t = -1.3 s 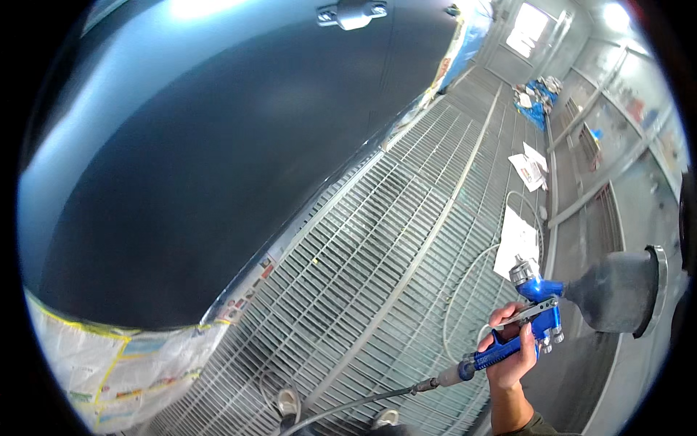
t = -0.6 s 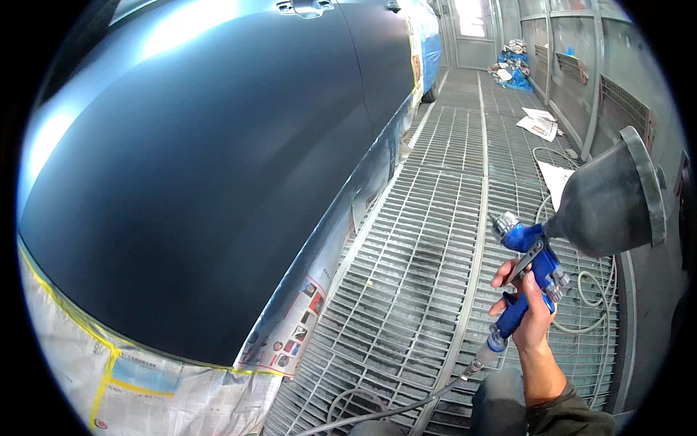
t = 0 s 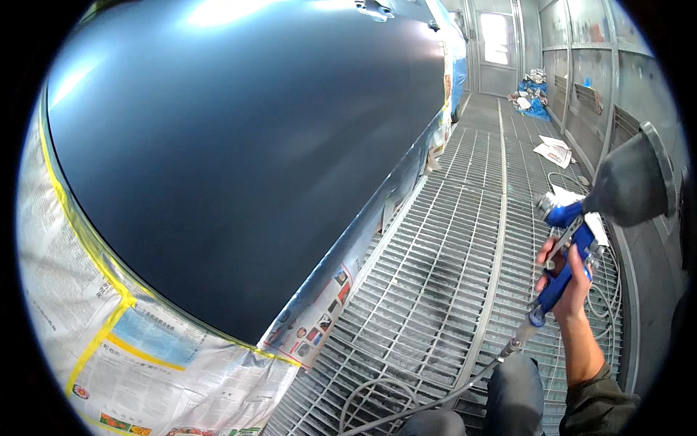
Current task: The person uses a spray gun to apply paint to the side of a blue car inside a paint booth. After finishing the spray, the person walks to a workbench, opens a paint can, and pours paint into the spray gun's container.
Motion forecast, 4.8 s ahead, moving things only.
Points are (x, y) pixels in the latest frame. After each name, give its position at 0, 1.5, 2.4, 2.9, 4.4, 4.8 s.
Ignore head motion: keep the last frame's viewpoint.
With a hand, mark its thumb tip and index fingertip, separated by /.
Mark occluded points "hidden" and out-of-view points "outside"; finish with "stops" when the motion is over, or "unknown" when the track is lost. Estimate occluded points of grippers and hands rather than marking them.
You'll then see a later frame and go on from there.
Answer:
blue spray gun with gray cup: (586, 215) (513, 283) (646, 67) hidden hidden hidden
gray air hose: (430, 405) (378, 423) (481, 401) hidden hidden hidden
left hand: outside outside/(302, 432) outside unknown
right hand: (576, 244)/(553, 240) (507, 307)/(488, 305) (647, 69)/(636, 70) unknown

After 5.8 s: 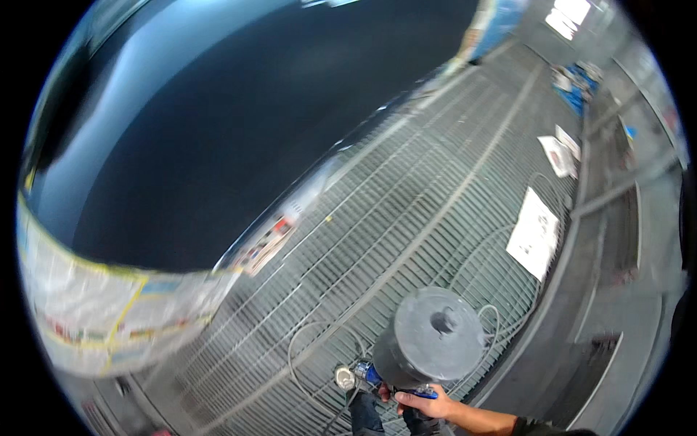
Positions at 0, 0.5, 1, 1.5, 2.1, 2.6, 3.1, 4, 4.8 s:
blue spray gun with gray cup: (405, 360) (542, 296) (571, 175) (560, 116) (561, 99) (540, 120) (552, 104) (539, 43) (546, 19)
gray air hose: (310, 381) (358, 327) (398, 277) (448, 263) (509, 195) (516, 231) (509, 209) (533, 127) (551, 107)
left hand: outside (349, 418)/(342, 408) (403, 323)/(393, 318) (423, 271)/(414, 268) (514, 200)/(509, 207) (513, 238)/(505, 243) (510, 215)/(502, 221) (537, 137)/(533, 140) (555, 123)/(551, 124)
right hand: (397, 395)/(387, 387) (524, 325)/(513, 314) (566, 177)/(547, 175) (556, 114)/(543, 116) (556, 100)/(551, 103) (541, 119)/(530, 122) (547, 104)/(538, 109) (538, 54)/(533, 60) (548, 30)/(545, 32)

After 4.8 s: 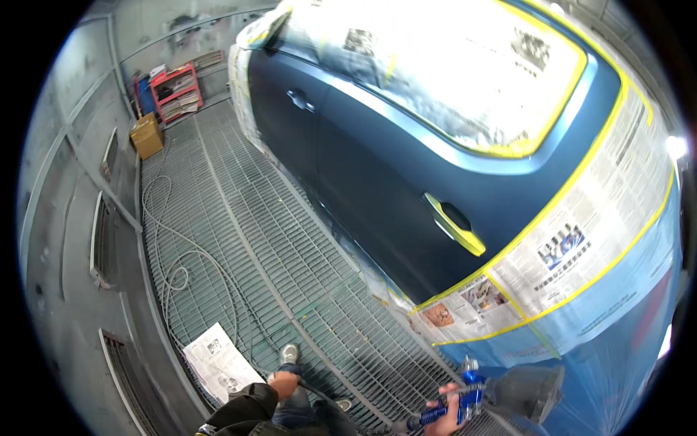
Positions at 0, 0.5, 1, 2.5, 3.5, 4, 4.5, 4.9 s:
blue spray gun with gray cup: (490, 392) (380, 243) (331, 183) (211, 76) (185, 58) (194, 48) (161, 64) (149, 75)
gray air hose: (332, 403) (271, 359) (223, 300) (180, 74) (160, 65) (176, 55) (155, 62) (148, 75)
beige cloth: hidden hidden hidden hidden (161, 80) (177, 74) (232, 39) (262, 9)
left hand: (296, 386)/(298, 384) (237, 358)/(237, 356) (192, 298)/(192, 296) (168, 114)/(169, 116) (165, 79)/(165, 82) (176, 75)/(178, 76) (235, 38)/(237, 40) (262, 14)/(265, 14)
right hand: (452, 391)/(448, 386) (341, 270)/(340, 259) (304, 197)/(308, 194) (207, 76)/(213, 77) (182, 60)/(186, 59) (190, 50)/(194, 49) (167, 61)/(168, 62) (156, 72)/(156, 74)

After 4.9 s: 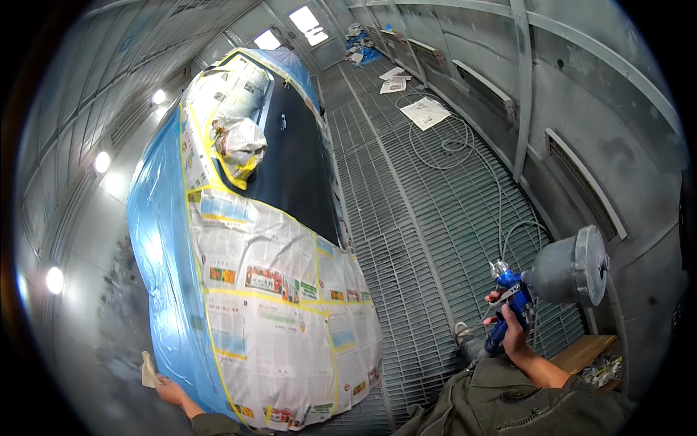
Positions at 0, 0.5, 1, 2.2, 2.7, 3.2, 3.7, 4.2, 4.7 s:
blue spray gun with gray cup: (531, 283) (455, 215) (438, 228) (437, 215) (410, 106) (376, 40) (376, 21) (372, 17) (357, 25)
gray air hose: (501, 223) (453, 181) (433, 204) (445, 188) (418, 114) (365, 117) (377, 84) (386, 66) (358, 69)
beige cloth: (149, 373) (195, 339) hidden hidden hidden hidden hidden hidden hidden
left hand: (160, 374)/(162, 381) (248, 343)/(243, 344) (399, 299)/(395, 292) (405, 270)/(398, 268) (399, 197)/(394, 200) (369, 112)/(371, 114) (379, 79)/(382, 81) (388, 59)/(389, 64) (361, 63)/(362, 70)
right hand: (505, 305)/(500, 291) (434, 230)/(435, 223) (423, 237)/(430, 233) (420, 225)/(423, 230) (400, 117)/(401, 119) (371, 54)/(375, 59) (375, 30)/(380, 34) (374, 23)/(381, 26) (363, 35)/(367, 36)

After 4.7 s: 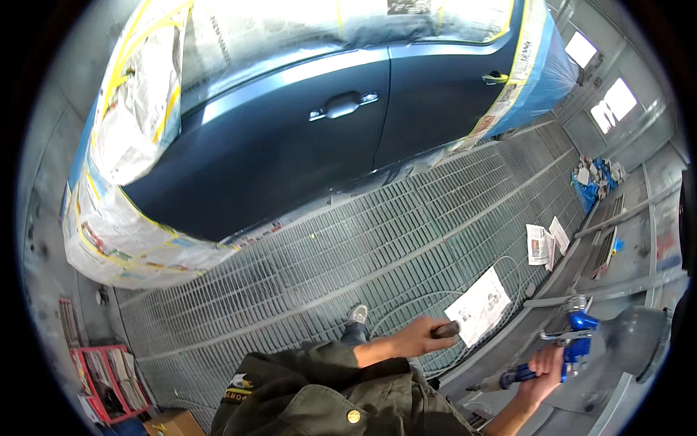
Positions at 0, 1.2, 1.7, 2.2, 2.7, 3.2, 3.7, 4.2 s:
blue spray gun with gray cup: (597, 332) (590, 276) (556, 280) (550, 290) (545, 298) (554, 270) (585, 257) (587, 243)
gray air hose: (443, 330) (471, 310) (473, 305) (423, 317) (418, 317) (428, 304) (479, 309) (478, 314)
left hand: (458, 342)/(439, 340) (380, 338)/(374, 339) (425, 304)/(419, 302) (356, 324)/(345, 327) (351, 318)/(341, 322) (358, 310)/(350, 313) (402, 330)/(396, 330) (388, 348)/(382, 349)
right hand: (560, 349)/(550, 361) (567, 296)/(560, 286) (525, 311)/(527, 293) (507, 317)/(507, 303) (500, 323)/(508, 306) (516, 303)/(513, 292) (559, 285)/(552, 278) (564, 272)/(558, 266)

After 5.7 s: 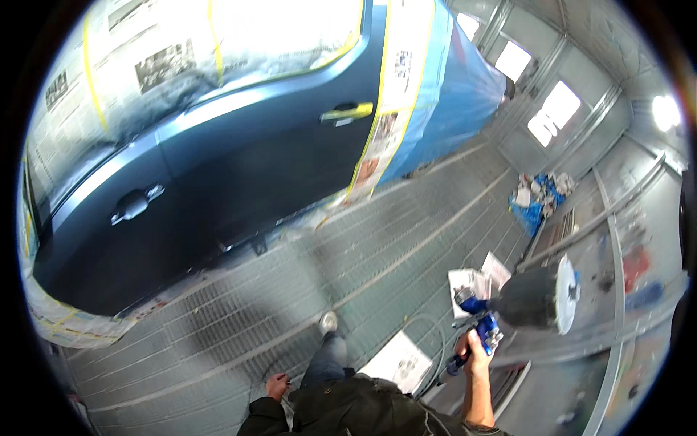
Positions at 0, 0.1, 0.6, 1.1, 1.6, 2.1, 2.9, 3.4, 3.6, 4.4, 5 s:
blue spray gun with gray cup: (501, 308) (499, 272) (442, 189) (432, 188) hidden hidden hidden (463, 176) (469, 172) (519, 154) (544, 149)
left hand: (285, 377)/(284, 376) (294, 349)/(292, 348) (338, 285)/(336, 286) (446, 262)/(442, 267) (456, 226)/(452, 231) (454, 211)/(451, 217) (458, 216)/(453, 223) (466, 227)/(462, 233) (474, 233)/(470, 238) (485, 190)/(480, 192) (490, 159)/(487, 161)
right hand: (469, 331)/(468, 338) (472, 296)/(473, 301) (443, 214)/(440, 219) (441, 194)/(435, 198) (436, 185)/(429, 187) (435, 168)/(427, 170) (453, 169)/(445, 171) (472, 174)/(466, 175) (480, 171)/(477, 172) (525, 160)/(523, 158) (539, 149)/(539, 151)

